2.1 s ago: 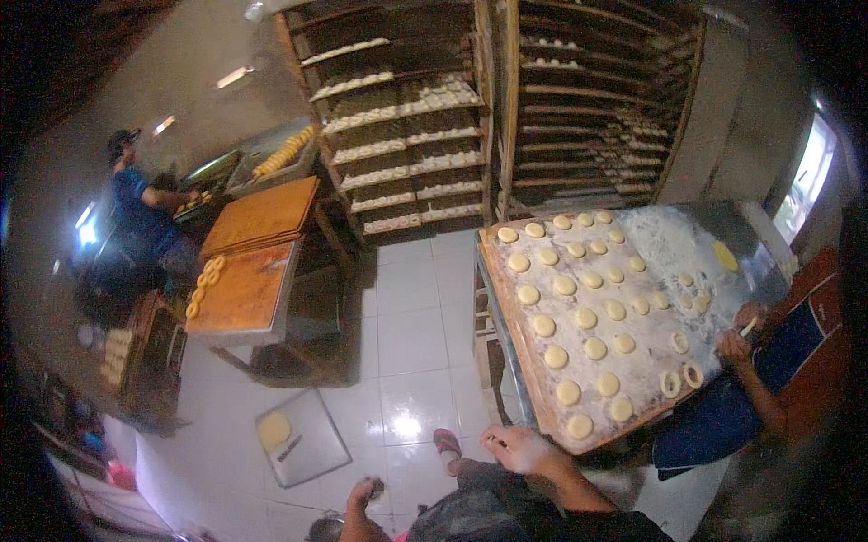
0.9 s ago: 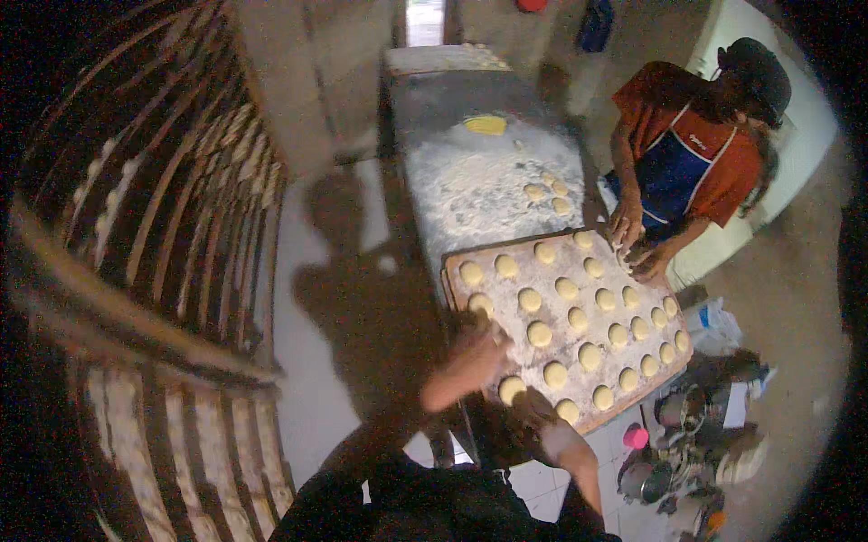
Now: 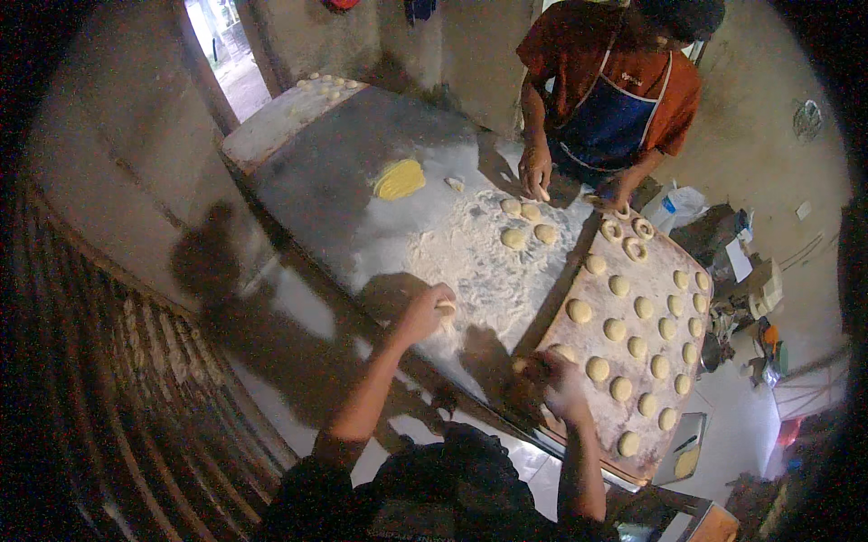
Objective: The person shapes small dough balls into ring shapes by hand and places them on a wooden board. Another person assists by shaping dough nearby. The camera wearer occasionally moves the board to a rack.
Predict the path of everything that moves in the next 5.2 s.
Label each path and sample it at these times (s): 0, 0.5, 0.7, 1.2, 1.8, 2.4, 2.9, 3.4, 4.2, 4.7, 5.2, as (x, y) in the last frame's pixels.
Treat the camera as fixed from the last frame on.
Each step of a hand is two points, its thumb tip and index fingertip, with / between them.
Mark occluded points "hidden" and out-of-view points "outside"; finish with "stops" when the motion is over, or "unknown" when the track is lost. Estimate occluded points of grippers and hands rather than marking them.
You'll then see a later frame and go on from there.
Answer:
pale dough piece: (526, 366) (449, 266) (433, 256) (422, 265) (512, 364) (618, 436) (633, 442) (608, 423) (599, 427) stops
pale dough piece: hidden hidden hidden hidden hidden (656, 438) (656, 438) (643, 435) (624, 430) (472, 265) (449, 256)
pale dough piece: hidden hidden hidden hidden hidden hidden hidden hidden (608, 377) (437, 297) hidden
pale dough piece: (445, 308) (424, 275) (426, 276) (431, 276) (439, 277) stops
left hand: (454, 312)/(454, 302) (432, 271)/(429, 261) (433, 271)/(433, 268) (426, 269)/(429, 261) (510, 351)/(514, 343) (602, 417)/(598, 413) (624, 418)/(620, 416) (594, 414)/(610, 371) (608, 379)/(606, 362) (440, 302)/(436, 292) (448, 280)/(447, 272)
right hand: (534, 371)/(531, 358) (448, 274)/(457, 267) (442, 268)/(449, 259) (428, 267)/(446, 248) (524, 347)/(539, 332) (605, 424)/(622, 404) (650, 441)/(642, 412) (611, 426)/(647, 404) (614, 431)/(628, 417) (466, 273)/(472, 261) (451, 276)/(461, 256)

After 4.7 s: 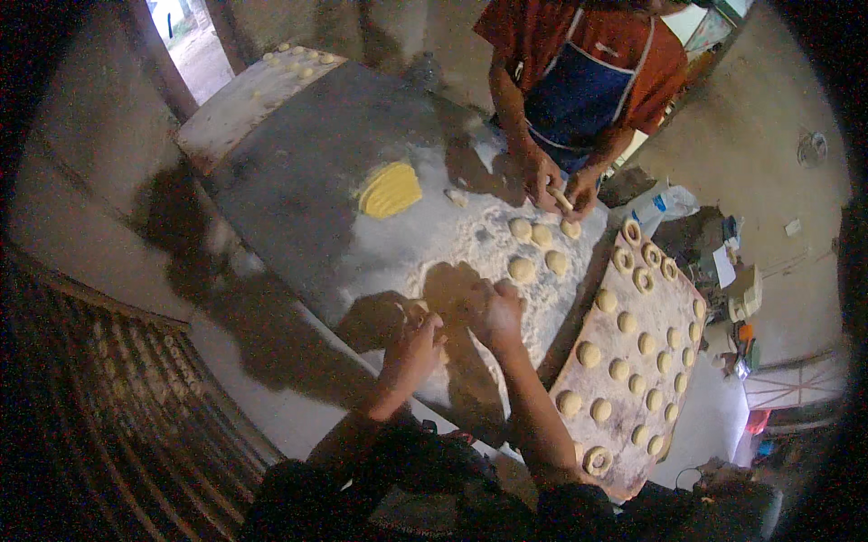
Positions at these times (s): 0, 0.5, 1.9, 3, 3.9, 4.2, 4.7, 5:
pale dough piece: (477, 301) (461, 312) (604, 456) (607, 463) (616, 471) stops
pale dough piece: hidden hidden hidden hidden (604, 375) (470, 289) (457, 264) (496, 296)
pale dough piece: (434, 329) hidden (441, 348) stops
pale dough piece: hidden hidden hidden hidden (516, 315) (439, 265) (445, 268) (448, 270)
left hand: (439, 336)/(433, 324) (454, 327)/(451, 314) (622, 439)/(614, 431) (609, 469)/(630, 438) (539, 338)/(540, 323) (440, 282)/(437, 269) (454, 295)/(456, 271) (451, 291)/(452, 269)
right hand: (467, 304)/(473, 289) (460, 325)/(470, 302) (634, 444)/(629, 427) (610, 468)/(644, 457) (580, 367)/(583, 350) (461, 297)/(468, 285) (455, 287)/(479, 251) (480, 306)/(490, 276)

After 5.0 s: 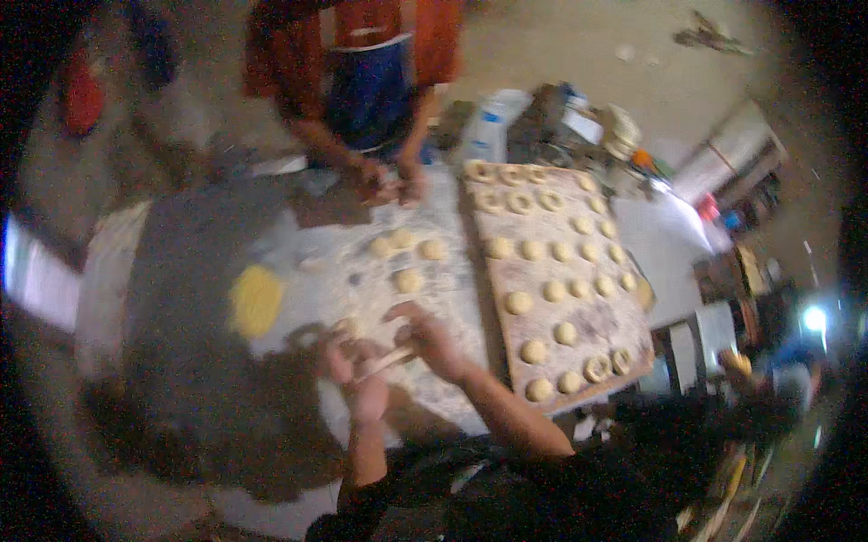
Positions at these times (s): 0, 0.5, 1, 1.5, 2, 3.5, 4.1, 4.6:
pale dough piece: (388, 360) (494, 344) (652, 350) (645, 340) hidden (642, 350) stops
pale dough piece: (396, 394) (396, 394) (396, 394) (396, 394) (396, 394) (391, 361) (489, 361) (607, 337)
left hand: (364, 351)/(351, 332) (473, 331)/(468, 324) (630, 326)/(625, 324) (634, 331)/(626, 306) (591, 338)/(584, 314) (391, 355)/(381, 345) (475, 328)/(475, 323) (605, 310)/(600, 308)
right hand: (394, 346)/(384, 314) (498, 329)/(492, 300) (656, 336)/(643, 315) (636, 342)/(646, 331) (623, 332)/(622, 324) (403, 326)/(377, 316) (496, 339)/(494, 315) (603, 311)/(589, 299)

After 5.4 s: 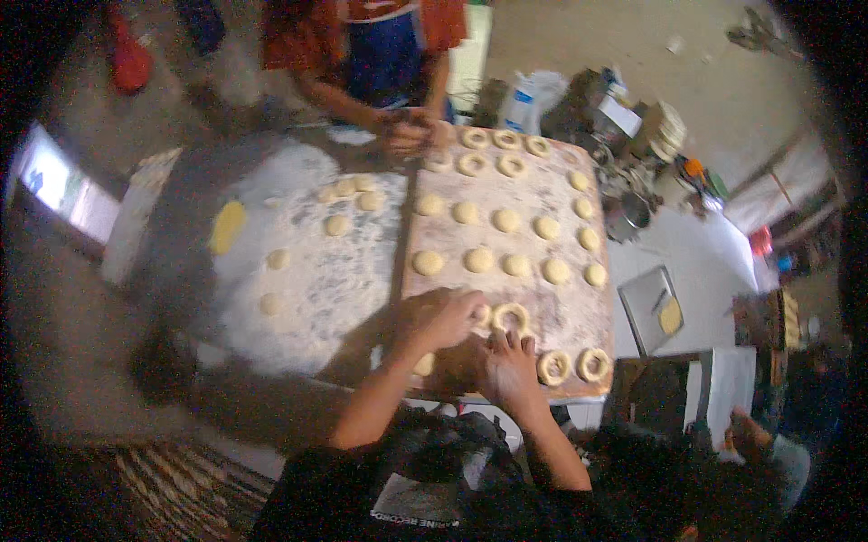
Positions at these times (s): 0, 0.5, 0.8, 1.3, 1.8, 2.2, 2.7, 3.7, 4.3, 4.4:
pale dough piece: (488, 352) (316, 290) (292, 282) (259, 271) (298, 277) (406, 304) (489, 335) (464, 363) stops
pale dough piece: hidden (428, 318) (428, 318) (428, 318) (428, 318) (428, 318) (428, 318) (429, 314) (301, 266) (295, 268)
pale dough piece: (479, 316) (292, 323) stops
pale dough piece: hidden hidden hidden (422, 362) (422, 362) (422, 362) (422, 362) (409, 352) (284, 272) hidden
left hand: (480, 316)/(474, 299) (308, 324)/(310, 315) (293, 295)/(291, 291) (273, 278)/(261, 258) (295, 262)/(311, 269) (411, 276)/(419, 280) (487, 309)/(486, 294) (430, 373)/(425, 350) (297, 278)/(291, 272) (298, 279)/(296, 275)
right hand: (484, 357)/(489, 334) (324, 294)/(322, 283) (306, 285)/(306, 273) (267, 277)/(270, 256) (313, 258)/(312, 245) (434, 277)/(431, 267) (491, 314)/(489, 290) (446, 331)/(450, 303) (304, 263)/(310, 255) (306, 268)/(310, 261)

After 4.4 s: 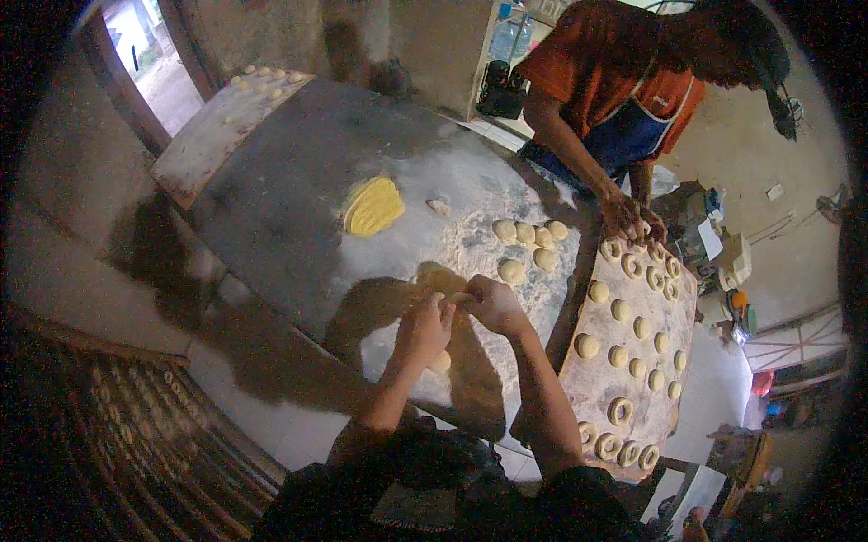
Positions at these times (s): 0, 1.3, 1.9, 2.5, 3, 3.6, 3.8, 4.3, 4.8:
pale dough piece: (457, 298) (579, 382) (599, 406) (558, 419) stops
pale dough piece: (439, 362) (439, 362) (439, 362) (439, 362) (427, 358) (433, 328) (471, 346) (585, 391) (626, 403)
left hand: (450, 307)/(443, 299) (552, 351)/(554, 348) (583, 390)/(583, 383) (535, 412)/(552, 375) (431, 380)/(416, 358) (429, 323)/(420, 298) (456, 333)/(460, 312) (565, 362)/(561, 362) (599, 369)/(598, 368)
right hand: (464, 301)/(469, 294) (579, 359)/(570, 341) (615, 400)/(607, 363) (554, 416)/(576, 384) (435, 365)/(434, 345) (440, 339)/(441, 303) (478, 341)/(487, 304) (603, 374)/(586, 348) (646, 384)/(631, 363)

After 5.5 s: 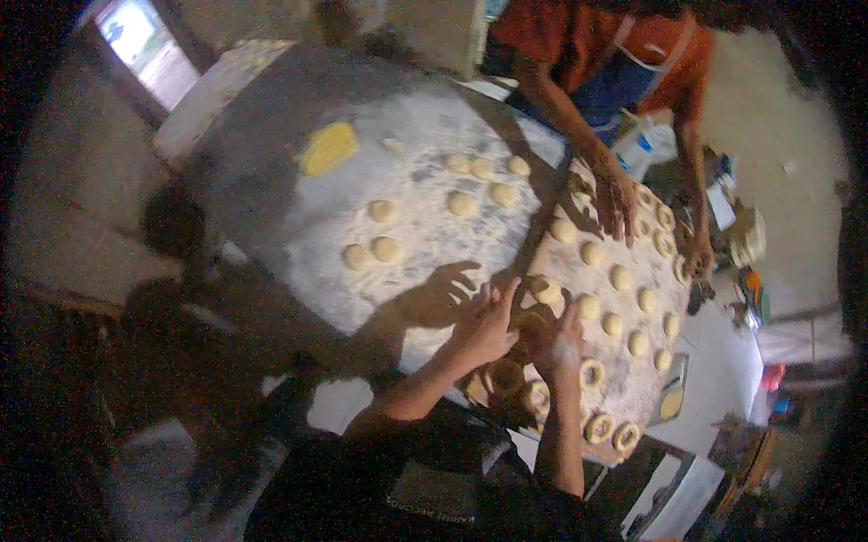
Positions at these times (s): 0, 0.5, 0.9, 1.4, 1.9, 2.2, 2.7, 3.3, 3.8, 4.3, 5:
pale dough piece: (385, 249) (383, 262) (396, 246) (489, 274) (578, 350) (607, 362) (566, 354) (562, 353) (562, 353) (562, 353) hidden
pale dough piece: (357, 256) (357, 256) (357, 256) (357, 256) (357, 256) (357, 256) (357, 256) (413, 272) (363, 242) (413, 260) (590, 369)
left hand: (507, 325)/(504, 278) (382, 266)/(377, 263) (397, 257)/(397, 232) (481, 279)/(481, 266) (574, 317)/(572, 317) (601, 327)/(597, 326) (554, 325)/(566, 292) (410, 280)/(404, 255) (361, 254)/(358, 242) (407, 249)/(414, 223) (591, 341)/(583, 342)
right hand: (526, 325)/(556, 294) (393, 256)/(397, 247) (402, 233)/(423, 206) (484, 277)/(496, 249) (614, 332)/(593, 310) (621, 340)/(616, 316) (576, 345)/(617, 314) (423, 286)/(419, 264) (366, 241)/(380, 223) (437, 237)/(445, 214) (631, 359)/(617, 332)

